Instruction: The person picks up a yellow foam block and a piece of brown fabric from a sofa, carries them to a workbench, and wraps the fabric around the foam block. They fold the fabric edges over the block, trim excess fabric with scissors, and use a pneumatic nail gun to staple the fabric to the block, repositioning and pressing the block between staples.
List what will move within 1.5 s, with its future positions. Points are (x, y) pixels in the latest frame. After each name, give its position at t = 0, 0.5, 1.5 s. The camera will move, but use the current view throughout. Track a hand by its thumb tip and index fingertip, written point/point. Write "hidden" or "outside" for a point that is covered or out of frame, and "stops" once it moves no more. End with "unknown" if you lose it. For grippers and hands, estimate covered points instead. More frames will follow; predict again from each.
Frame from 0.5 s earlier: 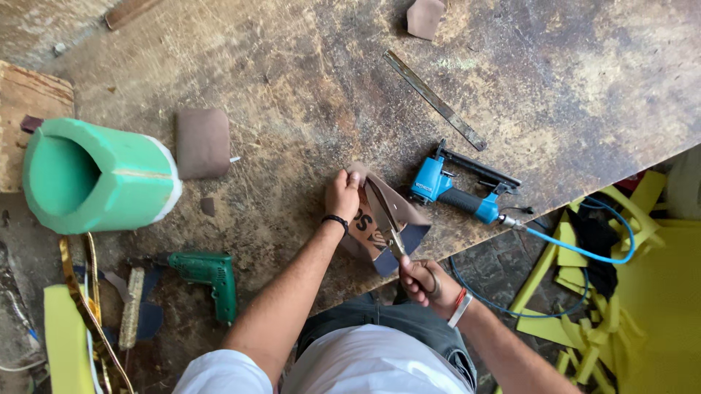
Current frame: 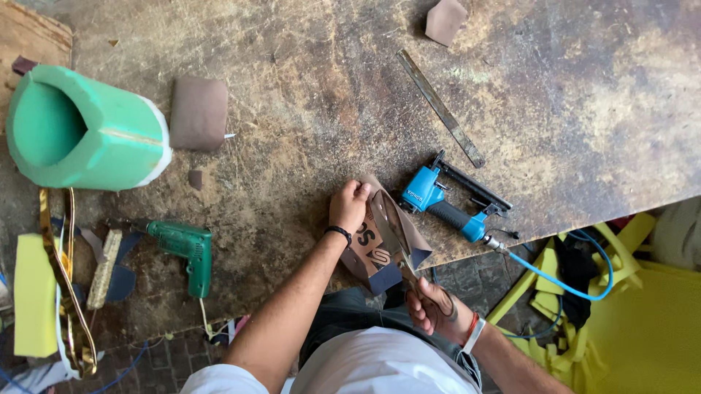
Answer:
metal scissors: (403, 263) (410, 240) (412, 242)
small brown fabric scrap: hidden (377, 196) (273, 130)
left hand: (370, 181)/(363, 188) (377, 194)/(371, 199) (340, 226)/(341, 216)
right hand: (427, 276)/(420, 307) (415, 254)/(426, 275) (436, 272)/(455, 252)

